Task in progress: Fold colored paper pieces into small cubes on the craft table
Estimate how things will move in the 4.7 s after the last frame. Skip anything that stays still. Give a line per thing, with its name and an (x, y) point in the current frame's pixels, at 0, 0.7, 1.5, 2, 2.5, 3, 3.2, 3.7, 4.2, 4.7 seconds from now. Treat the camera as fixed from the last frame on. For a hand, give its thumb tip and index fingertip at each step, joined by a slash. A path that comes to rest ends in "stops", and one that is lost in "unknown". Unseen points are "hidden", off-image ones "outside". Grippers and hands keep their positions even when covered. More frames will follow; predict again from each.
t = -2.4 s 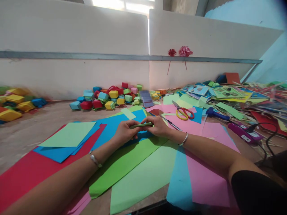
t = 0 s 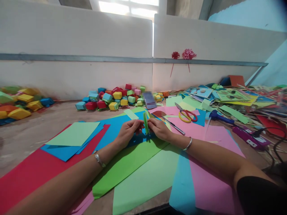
light green folded origami paper: (146, 124) (144, 127) (144, 125) (143, 124) (141, 124) (143, 123) (142, 123) (141, 118) (139, 120) (139, 121)
left hand: (143, 120)/(144, 126) (147, 128)/(145, 117) (142, 122)/(140, 114) (139, 126)/(138, 113) (139, 124)/(136, 113) (141, 125)/(137, 113) (142, 125)/(138, 113) (144, 125)/(139, 117) (142, 123)/(140, 123) (144, 123)/(142, 125)
right hand: (147, 123)/(146, 126) (143, 132)/(140, 122) (150, 127)/(146, 114) (154, 125)/(143, 124) (152, 129)/(142, 129) (149, 129)/(143, 130) (146, 130)/(144, 130) (145, 125)/(146, 126) (145, 125)/(148, 125) (144, 131)/(143, 130)

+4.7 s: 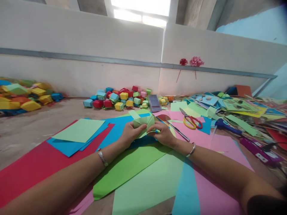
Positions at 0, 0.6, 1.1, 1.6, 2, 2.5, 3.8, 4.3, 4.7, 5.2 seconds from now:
light green folded origami paper: (144, 124) (145, 124) (152, 118) (151, 120) (151, 121) (150, 122) (149, 125) (149, 126) (151, 125) (147, 122)
left hand: (149, 126)/(146, 127) (149, 129)/(147, 128) (148, 125)/(144, 115) (150, 128)/(145, 127) (149, 127)/(145, 128) (150, 128)/(141, 121) (149, 127)/(146, 128) (145, 126)/(146, 124) (150, 128)/(148, 123) (146, 121)/(143, 117)
right hand: (148, 133)/(147, 132) (149, 131)/(149, 132) (154, 125)/(154, 125) (154, 124)/(156, 126) (153, 124)/(156, 128) (154, 124)/(162, 126) (153, 126)/(156, 125) (156, 126)/(157, 123) (159, 126)/(158, 123) (153, 126)/(150, 127)

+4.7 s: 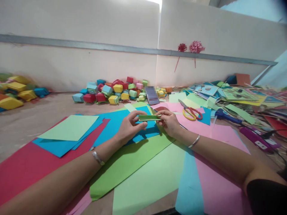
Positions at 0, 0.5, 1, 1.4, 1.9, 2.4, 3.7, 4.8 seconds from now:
light green folded origami paper: (149, 118) (144, 115) (137, 118) (144, 126) (151, 119) (150, 119) (150, 121) (148, 123)
left hand: (148, 122)/(146, 116) (144, 114)/(139, 110) (145, 126)/(145, 111) (145, 131)/(150, 118) (152, 120)/(153, 123) (147, 120)/(150, 119) (148, 122)/(149, 125) (146, 121)/(146, 124)
right hand: (158, 118)/(157, 116) (151, 120)/(148, 120) (148, 128)/(144, 125) (150, 126)/(148, 128) (157, 115)/(158, 117) (155, 117)/(155, 120) (152, 120)/(151, 119) (151, 120)/(152, 124)

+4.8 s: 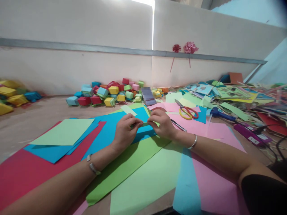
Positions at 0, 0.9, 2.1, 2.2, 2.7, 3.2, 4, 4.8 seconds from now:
light green folded origami paper: (145, 124) (148, 125) (144, 129) (146, 129) (148, 129) (144, 130) (145, 130) (142, 131)
left hand: (142, 122)/(143, 125) (143, 123)/(144, 123) (140, 129)/(145, 134) (141, 130)/(145, 135) (139, 134)/(145, 134) (131, 138)/(137, 137) (144, 142)/(142, 130) (140, 139)/(131, 140)
right hand: (148, 121)/(148, 124) (150, 120)/(148, 124) (149, 129)/(149, 132) (150, 133)/(151, 136) (157, 134)/(155, 138) (157, 135)/(156, 139) (151, 132)/(150, 134) (155, 132)/(153, 135)

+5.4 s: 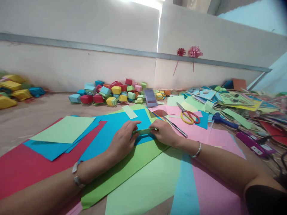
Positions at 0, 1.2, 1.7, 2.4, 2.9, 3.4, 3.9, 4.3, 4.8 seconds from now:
light green folded origami paper: (144, 131) (139, 137) (140, 135) (138, 135) (138, 137) (138, 137) (138, 134) (140, 136) (143, 145)
left hand: (136, 130)/(139, 123) (140, 131)/(137, 120) (139, 130)/(136, 123) (142, 132)/(138, 129) (141, 130)/(139, 127) (141, 129)/(140, 123) (138, 124)/(135, 126) (141, 128)/(140, 131) (144, 137)/(143, 124)
right hand: (151, 130)/(149, 131) (146, 135)/(149, 132) (148, 133)/(148, 126) (147, 134)/(147, 134) (144, 136)/(149, 133) (147, 132)/(149, 134) (148, 131)/(148, 133) (151, 130)/(147, 125) (152, 127)/(151, 125)

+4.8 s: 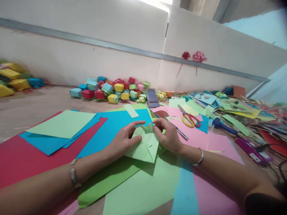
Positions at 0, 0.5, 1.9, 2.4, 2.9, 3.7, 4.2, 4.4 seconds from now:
light green folded origami paper: (144, 145) (144, 137) (144, 141) (143, 141) (144, 140) (144, 137) (143, 138) (146, 140)
left hand: (147, 137)/(145, 123) (141, 129)/(137, 119) (138, 133)/(143, 131) (138, 133)/(142, 131) (138, 134)/(142, 130) (140, 131)/(144, 130) (140, 134)/(145, 131) (137, 137)/(146, 129)

